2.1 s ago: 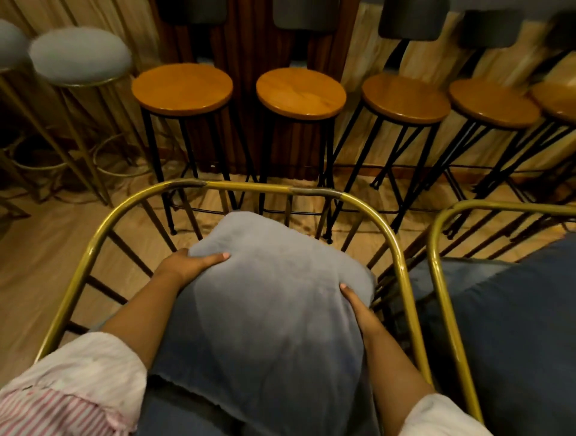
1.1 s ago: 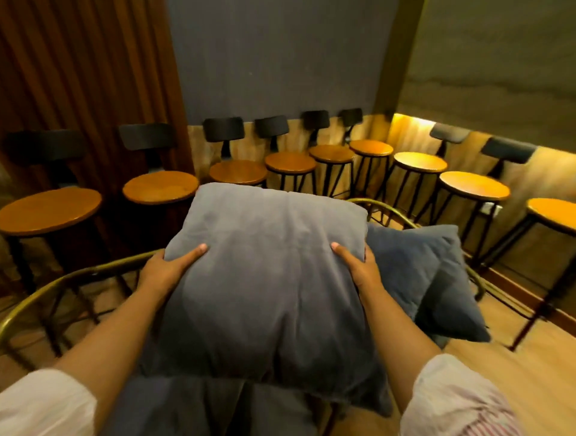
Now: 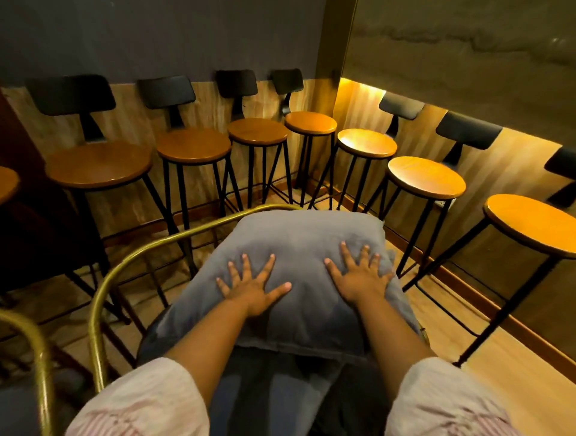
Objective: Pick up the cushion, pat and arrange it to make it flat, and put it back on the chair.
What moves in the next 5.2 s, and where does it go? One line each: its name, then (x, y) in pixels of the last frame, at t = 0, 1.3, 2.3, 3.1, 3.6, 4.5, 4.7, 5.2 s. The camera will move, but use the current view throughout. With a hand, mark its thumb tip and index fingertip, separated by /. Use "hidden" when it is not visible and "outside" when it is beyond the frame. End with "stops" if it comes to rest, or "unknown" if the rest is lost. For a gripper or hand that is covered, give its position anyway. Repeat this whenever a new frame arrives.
plump grey velvet cushion: (301, 277) (289, 259) stops
left hand: (289, 284)/(272, 253) outside outside outside outside outside outside unknown
right hand: (328, 260)/(346, 240) outside outside outside outside outside outside outside

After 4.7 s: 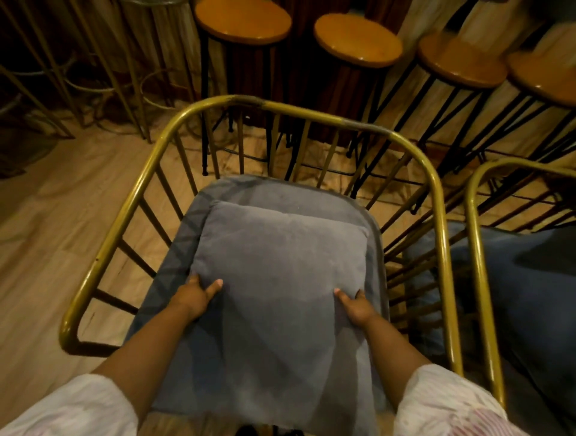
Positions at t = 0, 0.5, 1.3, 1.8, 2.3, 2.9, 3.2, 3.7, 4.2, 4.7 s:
plump grey velvet cushion: outside outside outside outside outside outside outside outside outside (372, 194)
flat grey velvet cushion: (279, 306) (272, 290) stops
left hand: (222, 280)/(199, 271) (438, 234)/(401, 207) outside outside outside outside outside outside outside outside/(348, 37)
right hand: (335, 287)/(353, 289) (540, 284)/(528, 276) unknown

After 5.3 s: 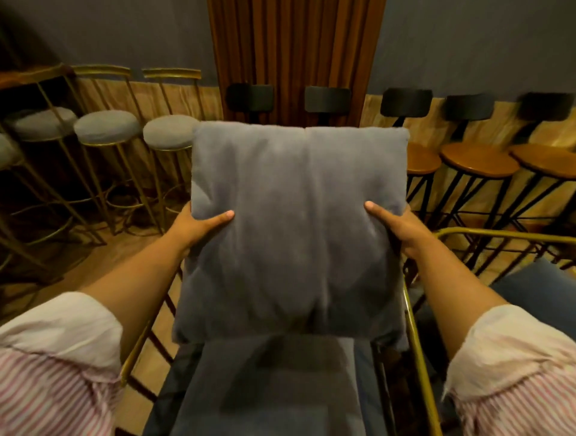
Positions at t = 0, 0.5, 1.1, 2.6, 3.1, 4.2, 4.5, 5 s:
plump grey velvet cushion: (297, 234) (294, 207) (288, 233) (303, 221) stops
grey velvet cushion with crease line: (540, 297) (540, 297) (540, 297) (540, 297) (540, 297) (521, 380) (543, 381) outside
left hand: (235, 209)/(207, 196) (251, 215)/(229, 204) (246, 234)/(232, 231) (524, 403)/(491, 360) outside (500, 342)/(470, 356) (530, 330)/(481, 340) outside/(524, 281)
right hand: (363, 200)/(382, 193) (339, 215)/(360, 204) (327, 239)/(351, 231) outside outside outside outside outside

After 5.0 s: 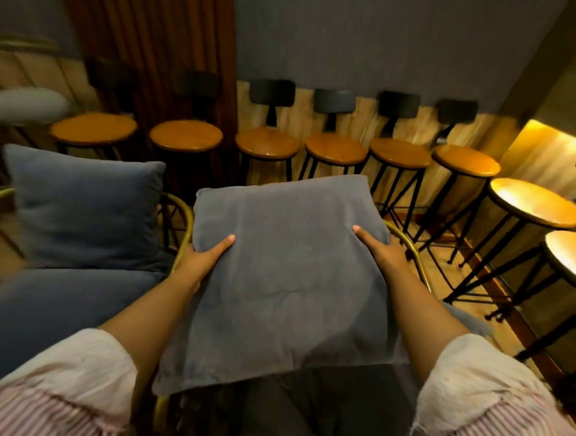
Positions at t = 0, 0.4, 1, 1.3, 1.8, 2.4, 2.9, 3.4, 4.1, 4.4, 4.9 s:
grey velvet cushion with crease line: (288, 279) (171, 284) outside (17, 318) (20, 316) (35, 316) stops
wrinkled grey velvet cushion: (360, 396) (360, 396) (360, 396) (360, 396) (360, 396) (360, 396) (360, 396) (368, 348) (350, 346) (313, 352) (305, 358)
left hand: (234, 235)/(208, 234) (94, 236)/(69, 247) outside outside outside (246, 317)/(234, 288) (299, 337)/(286, 322) (318, 303)/(305, 308) (297, 301)/(289, 314) (262, 310)/(249, 329) (266, 328)/(249, 320)
right hand: (356, 226)/(375, 226) (248, 217)/(286, 211) (76, 256)/(130, 247) (36, 296)/(99, 273) (62, 307)/(96, 287) (304, 322)/(311, 314) (411, 318)/(435, 317) (419, 325)/(466, 328) (418, 349)/(457, 351) (368, 316)/(389, 309) (364, 340)/(385, 334)

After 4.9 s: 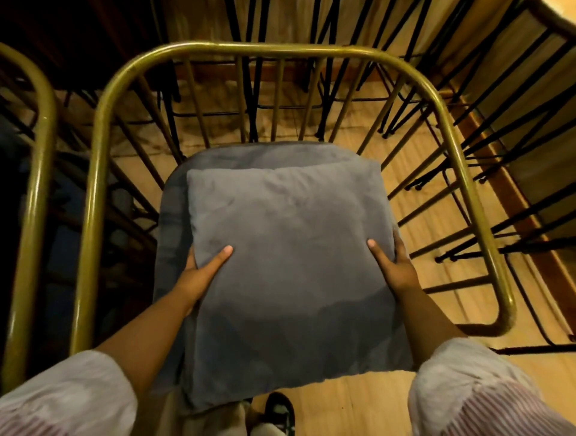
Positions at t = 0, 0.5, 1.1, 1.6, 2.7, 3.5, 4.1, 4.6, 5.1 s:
grey velvet cushion with crease line: outside outside outside outside outside (41, 268) (275, 9) (283, 46) (290, 93)
left hand: (229, 248)/(205, 238) (245, 258)/(195, 244) (93, 335)/(54, 292) outside unknown
right hand: (372, 240)/(396, 226) (380, 251)/(404, 240) (181, 295)/(240, 237) outside outside (266, 130)/(303, 93) outside (368, 22)/(388, 41) (367, 89)/(386, 100)

